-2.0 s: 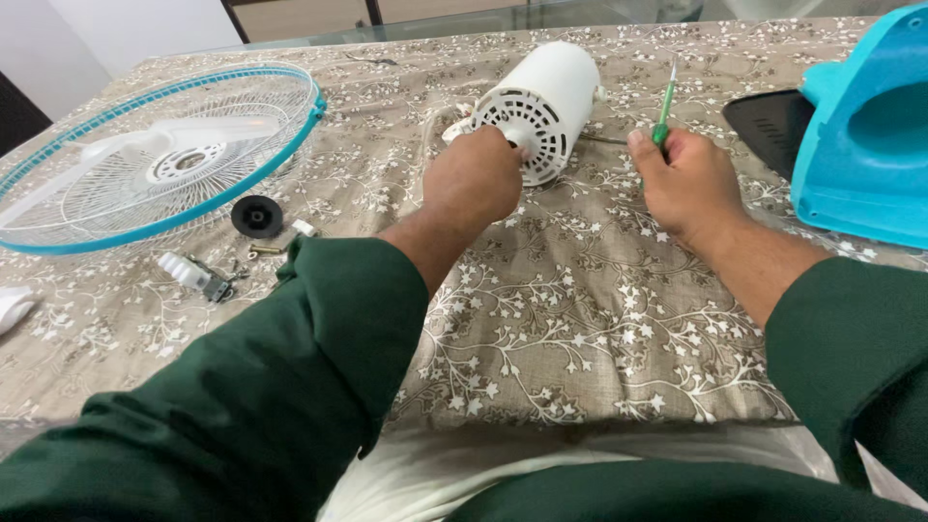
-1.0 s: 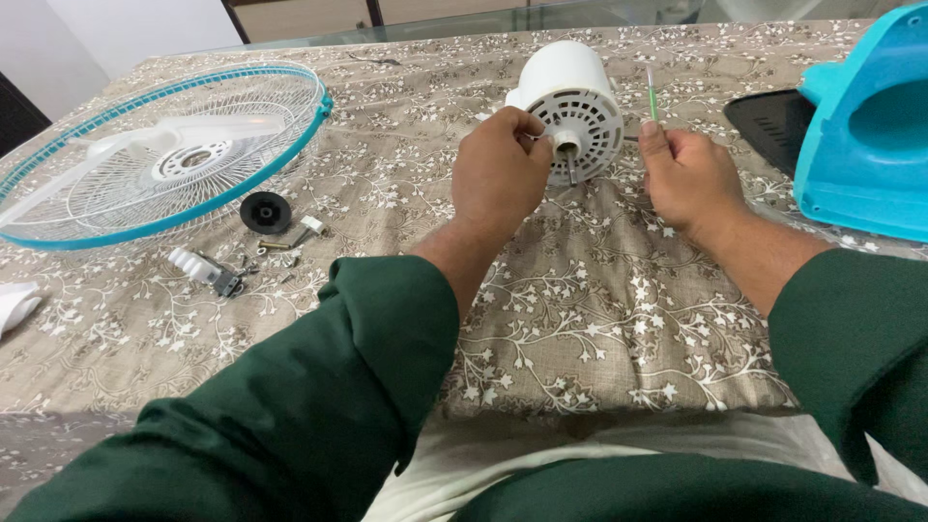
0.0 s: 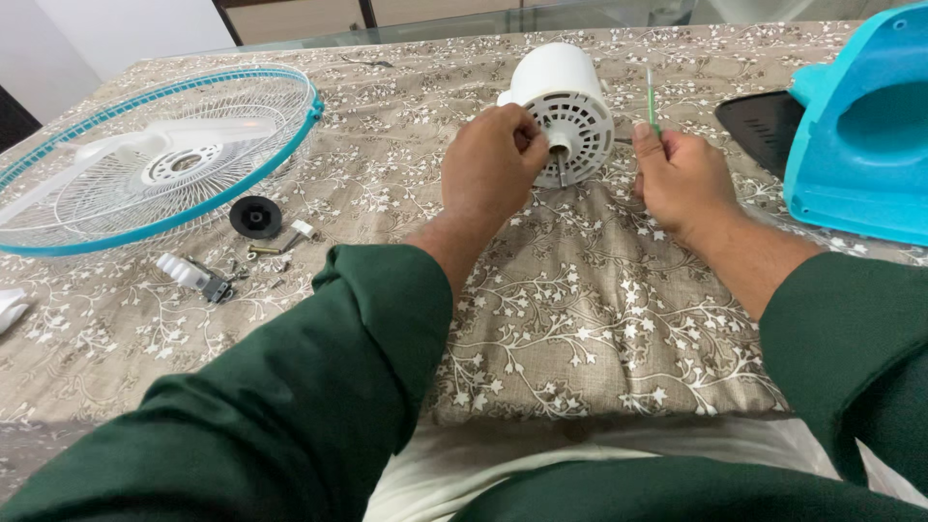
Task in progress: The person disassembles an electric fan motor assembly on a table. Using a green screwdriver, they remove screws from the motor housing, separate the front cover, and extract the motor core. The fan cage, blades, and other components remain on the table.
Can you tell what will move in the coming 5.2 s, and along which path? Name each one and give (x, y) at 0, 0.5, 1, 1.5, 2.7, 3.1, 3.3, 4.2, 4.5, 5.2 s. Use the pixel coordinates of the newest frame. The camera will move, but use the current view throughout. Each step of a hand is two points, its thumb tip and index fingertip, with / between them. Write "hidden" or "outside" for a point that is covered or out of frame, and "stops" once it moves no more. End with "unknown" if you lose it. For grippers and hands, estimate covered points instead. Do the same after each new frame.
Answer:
green screwdriver: (652, 109) (626, 108) (563, 177) (563, 175) (552, 175) (549, 161) (546, 156) (540, 163) (540, 144) hidden
white fan motor assembly: (558, 99) (552, 101) (552, 102) (554, 101) (547, 104) (546, 102) (545, 100) (543, 103) (544, 101) (537, 97)
left hand: (541, 140)/(530, 141) (534, 149)/(523, 152) (530, 150)/(525, 151) (533, 154)/(527, 157) (581, 184)/(566, 202) (563, 189)/(543, 194) (555, 180)/(532, 180) (531, 155)/(550, 169) (534, 145)/(541, 176) (550, 145)/(557, 177)
right hand: (637, 129)/(639, 173) (636, 130)/(625, 148) (552, 164)/(568, 177) (550, 169)/(577, 172) (550, 150)/(575, 170) (590, 161)/(541, 82) (588, 154)/(545, 85) (562, 170)/(542, 87) (578, 159)/(540, 87) (578, 149)/(538, 84)

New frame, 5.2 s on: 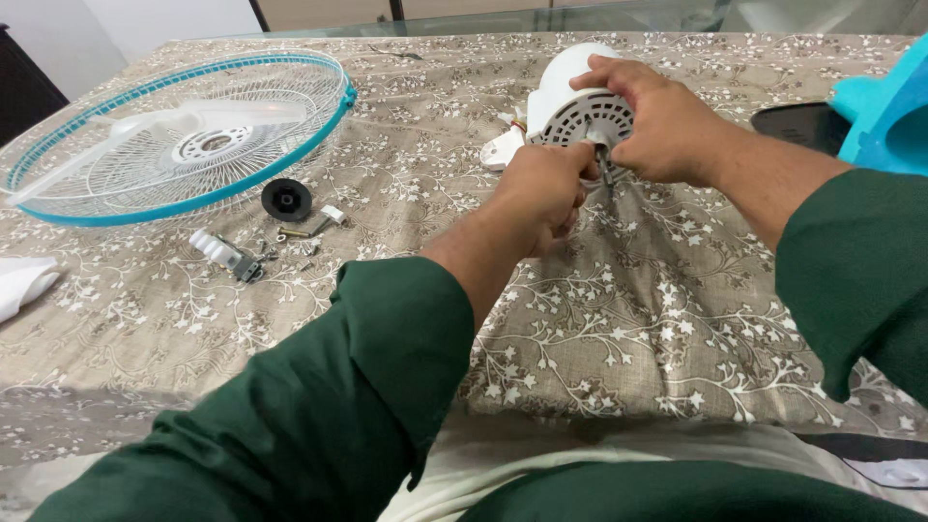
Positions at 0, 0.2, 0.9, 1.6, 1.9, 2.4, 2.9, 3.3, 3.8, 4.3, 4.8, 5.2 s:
white fan motor assembly: (580, 99) (580, 100) (593, 103) stops
left hand: (591, 147)/(595, 180) (584, 136)/(588, 158) (596, 129)/(608, 146) (578, 129)/(592, 152) (598, 170)/(603, 179) (596, 170)/(601, 181) (597, 123)/(602, 157) (594, 127)/(599, 148) (598, 132)/(597, 158) (587, 126)/(605, 143) (595, 123)/(597, 150) (585, 121)/(594, 146)
right hand: (618, 152)/(582, 86) (603, 156)/(584, 87) (618, 152)/(619, 62) (606, 162)/(597, 180) (613, 159)/(597, 178) (612, 154)/(612, 170) (590, 174)/(599, 175) (613, 158)/(591, 170) (602, 164)/(594, 177) (612, 149)/(589, 161) (601, 140)/(592, 164) (609, 141)/(590, 159)

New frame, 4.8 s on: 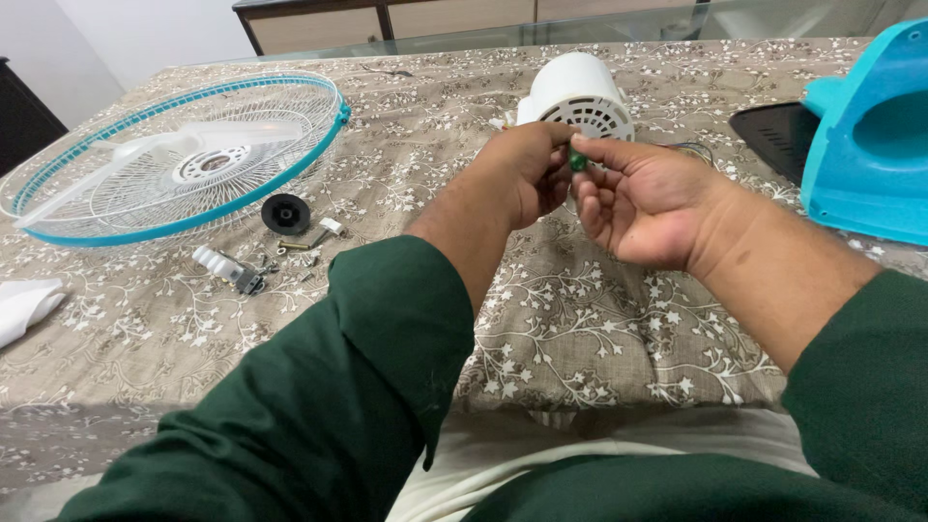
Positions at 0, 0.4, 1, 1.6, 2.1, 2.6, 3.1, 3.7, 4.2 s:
left hand: (574, 123)/(578, 148) (564, 121)/(574, 145) (566, 126)/(570, 147) (565, 128)/(569, 144) (569, 125)/(575, 142) (557, 137)/(578, 147) (560, 140)/(581, 145) (579, 136)/(579, 155) (564, 145)/(588, 146)
right hand: (580, 139)/(573, 163) (588, 139)/(571, 157) (598, 127)/(571, 158) (598, 136)/(585, 156) (589, 132)/(585, 154) (583, 152)/(574, 159) (589, 149)/(577, 163) (587, 149)/(580, 166) (582, 166)/(570, 174)

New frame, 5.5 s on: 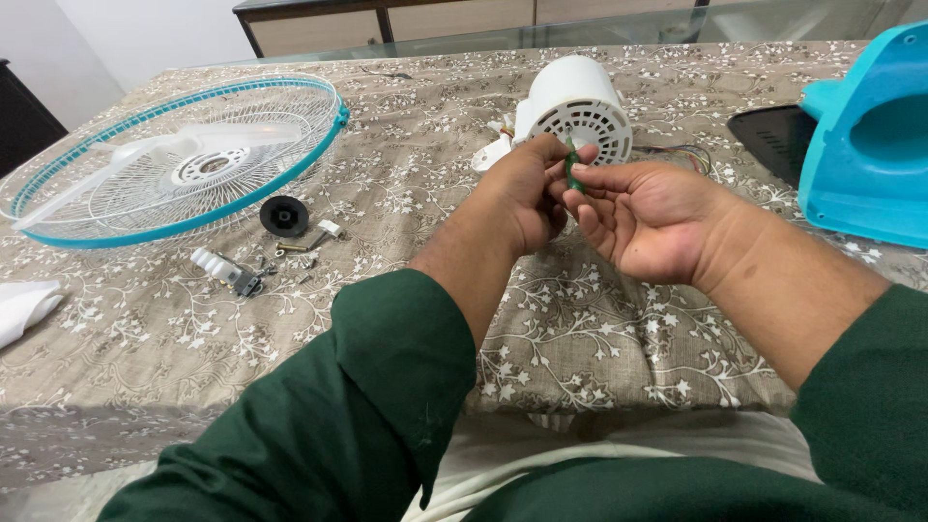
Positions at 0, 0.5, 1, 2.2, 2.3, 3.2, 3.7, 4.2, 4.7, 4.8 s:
green screwdriver: (571, 167) (573, 166) (573, 164) (570, 153) (569, 156) (680, 172) (661, 184) (652, 183) (626, 178) (581, 183)
white fan motor assembly: (574, 109) (574, 108) (574, 107) (574, 107) (575, 108) (576, 107) (578, 106) (571, 106) (556, 115) (556, 115)
white slotted motor front cover: (580, 139) (580, 139) (580, 138) (580, 132) (581, 132) (583, 143) (585, 143) (577, 143) (558, 153) (558, 153)
left hand: (565, 148)/(591, 147) (568, 148)/(591, 148) (568, 142)/(590, 146) (564, 139)/(577, 158) (565, 139)/(579, 158) (580, 136)/(565, 148) (579, 133)/(565, 146) (575, 134)/(561, 151) (460, 203)/(463, 218) (410, 227)/(415, 237)
right hand: (584, 167)/(575, 174) (583, 167)/(574, 177) (584, 162)/(577, 164) (592, 147)/(560, 163) (587, 153)/(558, 166) (634, 169)/(647, 163) (625, 184)/(634, 174) (620, 187)/(632, 178) (589, 169)/(601, 154) (539, 179)/(550, 160)

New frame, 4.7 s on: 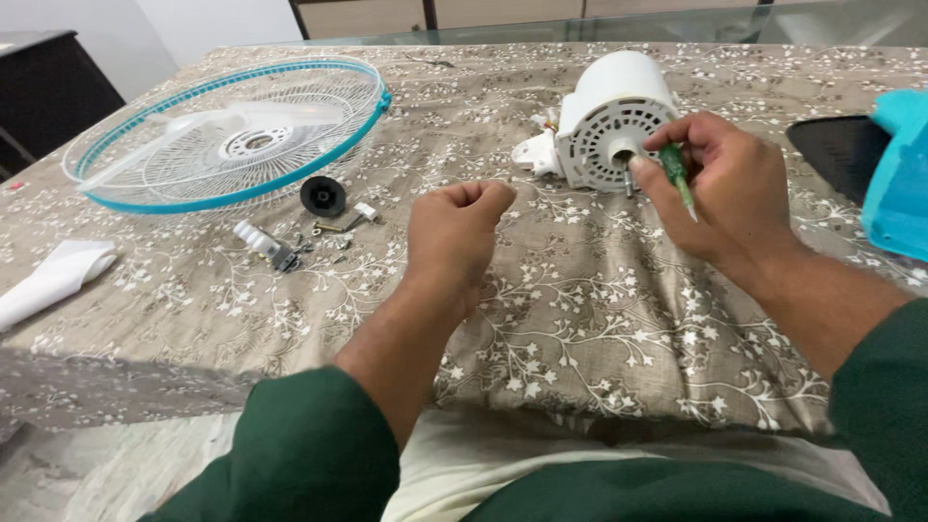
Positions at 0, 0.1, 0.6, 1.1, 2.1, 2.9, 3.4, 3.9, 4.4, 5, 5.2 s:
green screwdriver: (677, 177) (623, 180) (396, 245) (393, 173) (431, 172) stops
white slotted motor front cover: (621, 145) (621, 145) (621, 145) (621, 145) hidden (635, 129) (629, 131) (620, 144) (616, 136) (621, 144) (621, 141)
left hand: (507, 191)/(507, 206) (456, 211)/(459, 222) (314, 253)/(306, 254) (313, 252)/(306, 256) (383, 209)/(365, 212) (621, 140)/(610, 92) (613, 149)/(593, 91) (577, 163)/(554, 149) (598, 167)/(549, 117) (628, 191)/(558, 114) (628, 186)/(558, 109)
right hand: (643, 164)/(655, 150) (592, 171)/(602, 153) (392, 258)/(391, 220) (435, 218)/(442, 155) (553, 141)/(563, 131) (645, 153)/(636, 88) (632, 156)/(624, 108) (648, 165)/(670, 140) (663, 156)/(666, 126) (663, 151)/(684, 121) (667, 148)/(689, 120)

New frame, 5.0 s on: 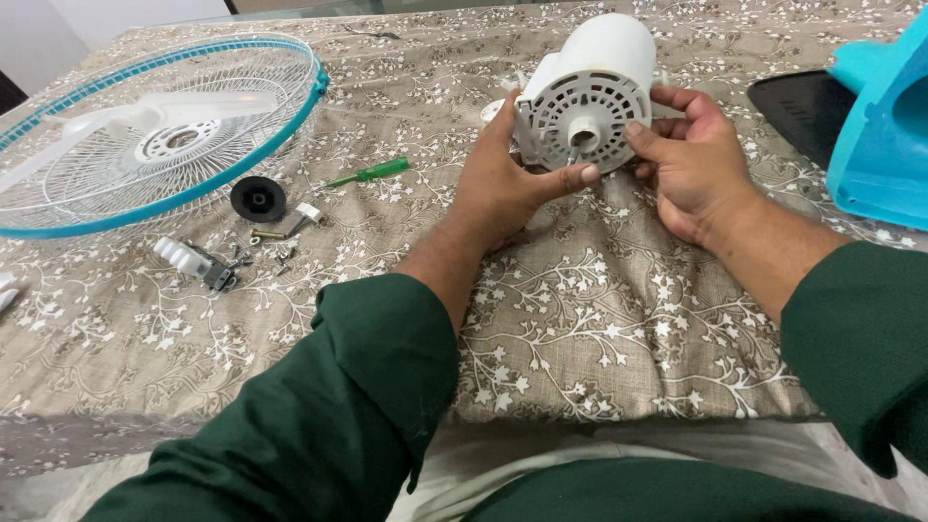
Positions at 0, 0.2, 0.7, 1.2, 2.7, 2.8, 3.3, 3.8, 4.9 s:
white slotted motor front cover: (584, 125) (585, 122) (584, 124) (583, 131) (417, 95) (402, 82) (408, 115) stops
left hand: (594, 178)/(515, 94) (594, 174)/(514, 88) (596, 171)/(526, 88) (591, 175)/(523, 109) (365, 105)/(388, 112) (370, 106)/(383, 99) (485, 160)/(452, 123) (516, 191)/(482, 149) (514, 193)/(479, 152)
right hand: (630, 129)/(650, 94) (634, 126)/(656, 93) (636, 130)/(653, 95) (624, 137)/(641, 113) (602, 142)/(602, 166) (601, 145)/(604, 171) (595, 151)/(600, 171) (567, 135)/(571, 162) (630, 174)/(650, 170)

